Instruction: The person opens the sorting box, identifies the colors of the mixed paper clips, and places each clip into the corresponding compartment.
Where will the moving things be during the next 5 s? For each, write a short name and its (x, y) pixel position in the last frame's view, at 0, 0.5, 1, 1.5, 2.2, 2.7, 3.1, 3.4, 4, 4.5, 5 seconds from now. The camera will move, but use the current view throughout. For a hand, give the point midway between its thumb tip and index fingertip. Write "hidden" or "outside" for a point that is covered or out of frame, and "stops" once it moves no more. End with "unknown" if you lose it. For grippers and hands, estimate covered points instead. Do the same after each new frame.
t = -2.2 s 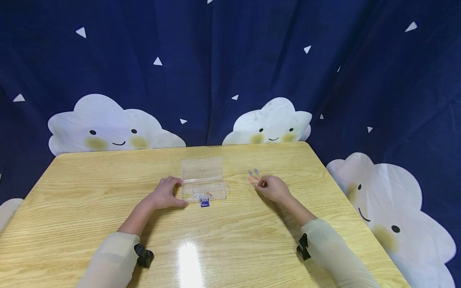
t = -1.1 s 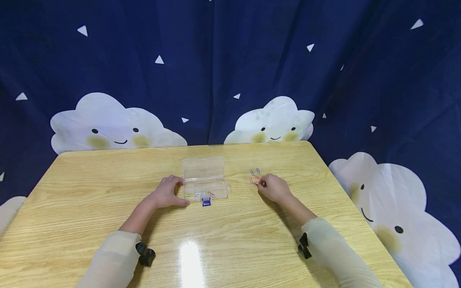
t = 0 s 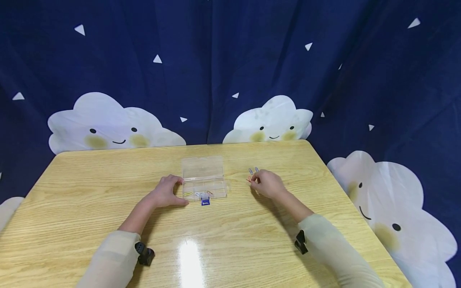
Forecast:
red paper clip: (248, 181) (241, 180) (235, 180) (229, 179) (220, 183) (213, 186) (208, 189) stops
right hand: (253, 183) (245, 181) (239, 182) (234, 181) (226, 184) (219, 187) (213, 191) (213, 191) (219, 184) (233, 180) (248, 179)

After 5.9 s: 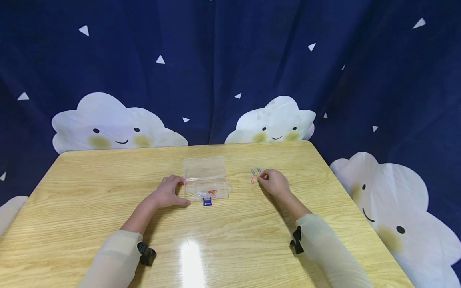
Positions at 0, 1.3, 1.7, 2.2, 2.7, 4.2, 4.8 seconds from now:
pink paper clip: (259, 177) (258, 177) (257, 178) (254, 177) (252, 176) (245, 179) (236, 182)
right hand: (260, 178) (261, 180) (261, 179) (255, 180) (253, 179) (247, 180) (239, 182)

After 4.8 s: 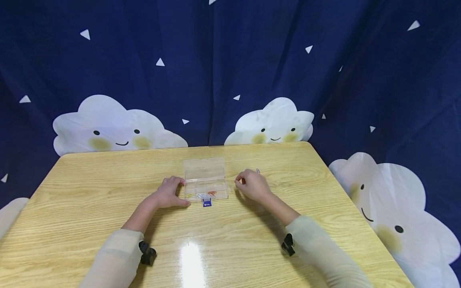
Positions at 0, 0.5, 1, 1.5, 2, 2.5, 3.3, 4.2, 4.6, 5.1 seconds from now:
pink paper clip: (235, 182) (227, 186) (221, 189) (219, 193) stops
right hand: (238, 182) (230, 186) (225, 189) (226, 188) (236, 183) (247, 182) (254, 185) (252, 182) stops

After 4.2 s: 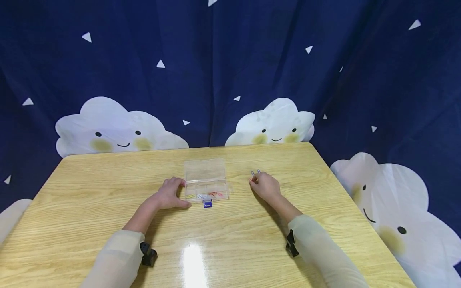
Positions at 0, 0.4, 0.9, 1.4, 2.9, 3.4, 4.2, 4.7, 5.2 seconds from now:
pinkish-red paper clip: (251, 181) (250, 181) (248, 181) (247, 182) (229, 186) (224, 190) (224, 192) (222, 196) (222, 196)
right hand: (252, 183) (254, 182) (253, 181) (250, 182) (233, 186) (228, 190) (229, 189) (238, 186) (249, 183)

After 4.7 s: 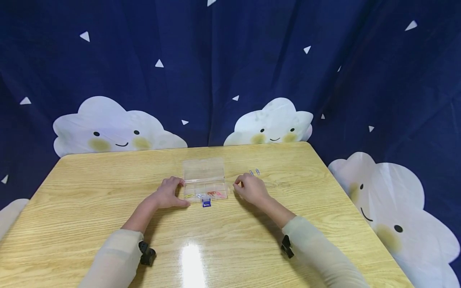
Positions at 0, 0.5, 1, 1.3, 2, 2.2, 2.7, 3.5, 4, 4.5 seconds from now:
blue paper clip: (251, 172) (251, 172) (251, 172) (251, 172) (252, 172) (251, 172) (251, 172) (248, 172) (248, 172) (242, 171)
right hand: (237, 186) (247, 183) (254, 181) (255, 180) (253, 176) (254, 176) (254, 176) (253, 176) (253, 175) (247, 174)

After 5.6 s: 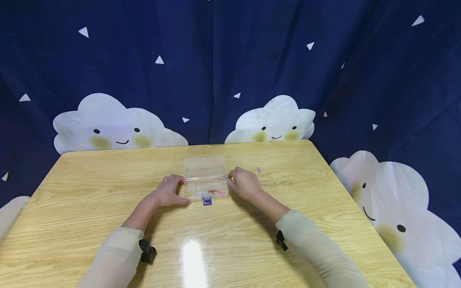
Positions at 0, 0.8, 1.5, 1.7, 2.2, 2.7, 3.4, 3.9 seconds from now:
right hand: (231, 179) (227, 181) (246, 174) (252, 174) (262, 173) stops

